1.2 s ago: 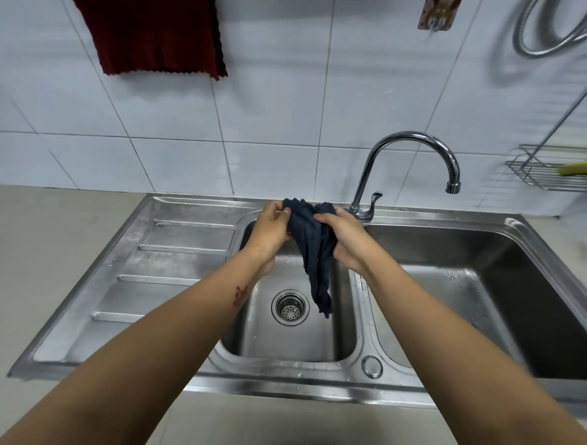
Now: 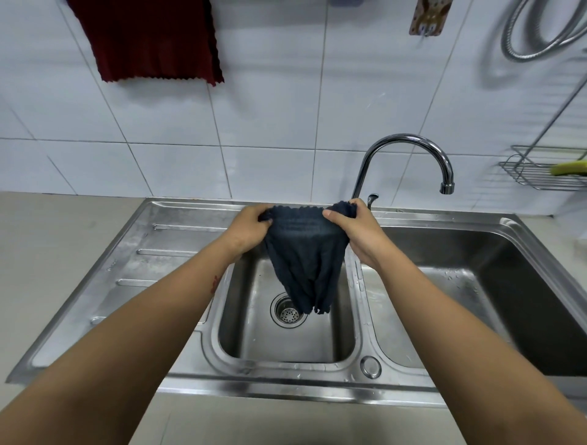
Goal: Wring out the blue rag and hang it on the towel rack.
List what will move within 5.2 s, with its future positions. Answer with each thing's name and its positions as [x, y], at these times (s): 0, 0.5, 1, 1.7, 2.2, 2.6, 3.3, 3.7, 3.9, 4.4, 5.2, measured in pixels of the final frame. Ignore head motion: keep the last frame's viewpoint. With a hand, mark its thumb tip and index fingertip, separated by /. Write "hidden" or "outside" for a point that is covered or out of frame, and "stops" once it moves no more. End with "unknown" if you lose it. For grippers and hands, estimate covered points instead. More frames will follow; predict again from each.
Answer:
dark blue rag: [308, 252] [296, 243] [289, 236] [305, 258] [301, 222] [297, 228] [277, 144] [258, 42] [261, 25] [261, 41] [253, 38]
left hand: [269, 219]/[279, 209] [237, 199]/[242, 198] [227, 198]/[229, 200] [243, 188]/[240, 193] [230, 187]/[219, 198] [226, 167]/[223, 174] [195, 52]/[196, 60] outside outside outside outside
right hand: [324, 209]/[335, 210] [344, 227]/[350, 220] [364, 226]/[359, 224] [371, 204]/[364, 202] [385, 208]/[382, 212] [388, 187]/[385, 191] [375, 78]/[367, 82] outside outside outside outside

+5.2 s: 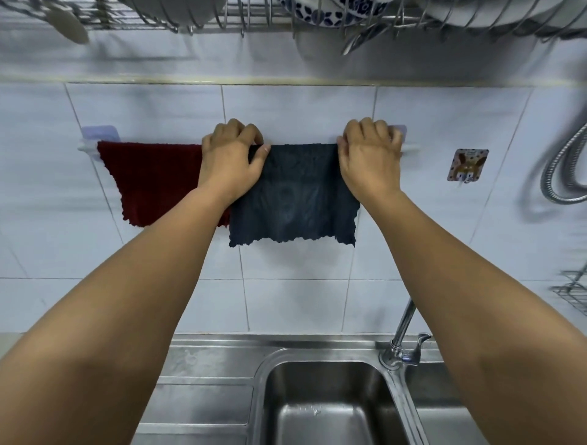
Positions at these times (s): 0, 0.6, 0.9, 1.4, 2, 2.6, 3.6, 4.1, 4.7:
dark blue rag: [295, 191] [303, 187] stops
left hand: [264, 145]/[256, 141] [268, 136]/[261, 141] [269, 146]/[262, 142] [264, 213]/[251, 233] [267, 208]/[261, 206] [257, 207]/[248, 197] [234, 212]/[238, 219] [234, 216]/[237, 222] [228, 219]/[231, 225]
right hand: [348, 135]/[357, 136] [357, 141]/[364, 140] [362, 144]/[369, 141] [355, 193]/[373, 192] [361, 205]/[364, 212] [384, 206]/[383, 215] [377, 218]/[378, 219] [376, 218]/[373, 229] [378, 217]/[375, 230]

